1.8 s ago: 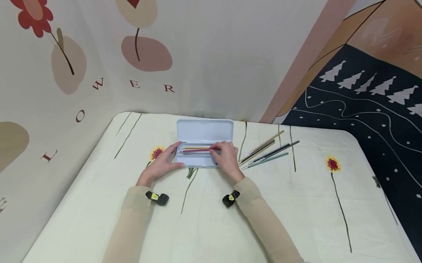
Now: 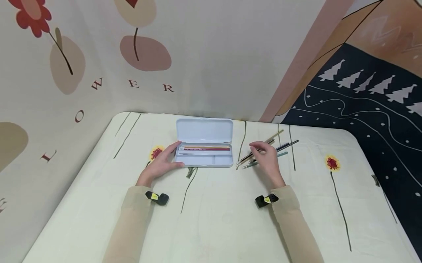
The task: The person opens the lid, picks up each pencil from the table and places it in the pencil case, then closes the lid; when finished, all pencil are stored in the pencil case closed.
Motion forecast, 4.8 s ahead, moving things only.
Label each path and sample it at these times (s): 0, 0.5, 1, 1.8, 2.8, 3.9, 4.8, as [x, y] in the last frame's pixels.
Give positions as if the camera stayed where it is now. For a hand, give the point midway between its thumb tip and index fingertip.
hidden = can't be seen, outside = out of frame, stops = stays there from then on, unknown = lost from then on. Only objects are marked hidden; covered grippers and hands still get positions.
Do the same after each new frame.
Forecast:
light teal pencil: [266, 159] [266, 159] [266, 160] [276, 161] [269, 158] [240, 152] [213, 151]
right hand: [245, 146] [263, 151] [272, 157] [285, 159] [277, 157] [248, 152] [220, 149]

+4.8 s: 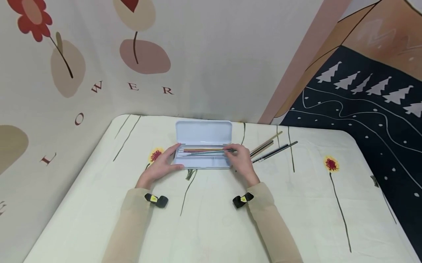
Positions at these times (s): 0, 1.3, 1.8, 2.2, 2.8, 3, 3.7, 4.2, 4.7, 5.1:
black pencil: [276, 150] [276, 150] [276, 150] [276, 150] [276, 150] [275, 151] [279, 155] [276, 156] [268, 156] [262, 151]
right hand: [219, 150] [225, 151] [239, 150] [252, 151] [275, 150] [281, 148] [287, 150] [284, 153] [274, 156] [268, 153]

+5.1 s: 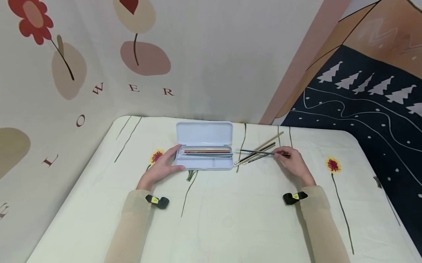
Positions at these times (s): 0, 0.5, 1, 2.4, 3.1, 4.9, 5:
black pencil: [262, 152] [249, 150] [233, 151] [205, 154] stops
right hand: [269, 154] [256, 152] [241, 152] [213, 154] [210, 155] [249, 151] [251, 151]

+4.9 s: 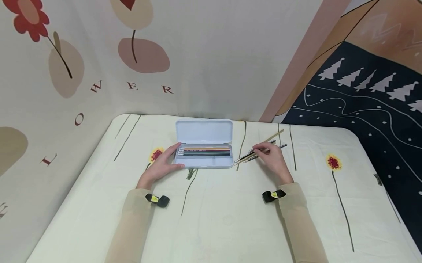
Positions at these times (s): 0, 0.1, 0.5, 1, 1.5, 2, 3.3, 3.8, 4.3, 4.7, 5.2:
dark blue pencil: [263, 153] [263, 153] [263, 153] [263, 153] [266, 154] [265, 157] [262, 159] [255, 158] [242, 157] [232, 155] [221, 154]
right hand: [249, 149] [252, 149] [261, 148] [272, 147] [273, 149] [271, 153] [267, 158] [259, 157] [248, 157] [238, 156] [227, 154]

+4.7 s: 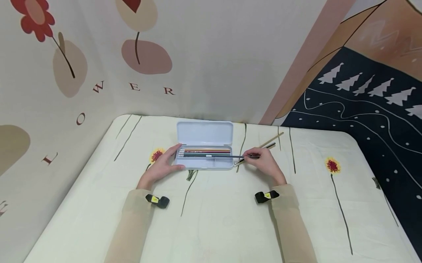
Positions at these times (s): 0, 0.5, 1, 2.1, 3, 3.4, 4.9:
dark blue pencil: [233, 156] [221, 155] [210, 155] [204, 154] stops
right hand: [239, 157] [227, 155] [216, 153] [209, 153] [228, 152] [245, 150] [263, 150]

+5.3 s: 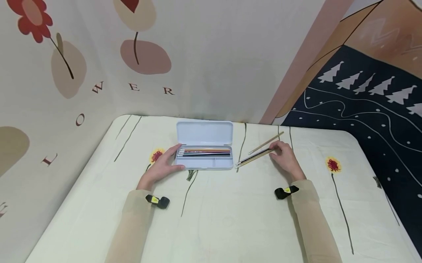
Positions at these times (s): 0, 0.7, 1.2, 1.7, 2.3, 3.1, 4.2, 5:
yellow pencil: [256, 157] [256, 163] [254, 167] [250, 162] [242, 160] [226, 156] [205, 155] [203, 156]
right hand: [265, 151] [263, 160] [263, 161] [256, 161] [252, 159] [235, 157] [215, 156] [218, 155]

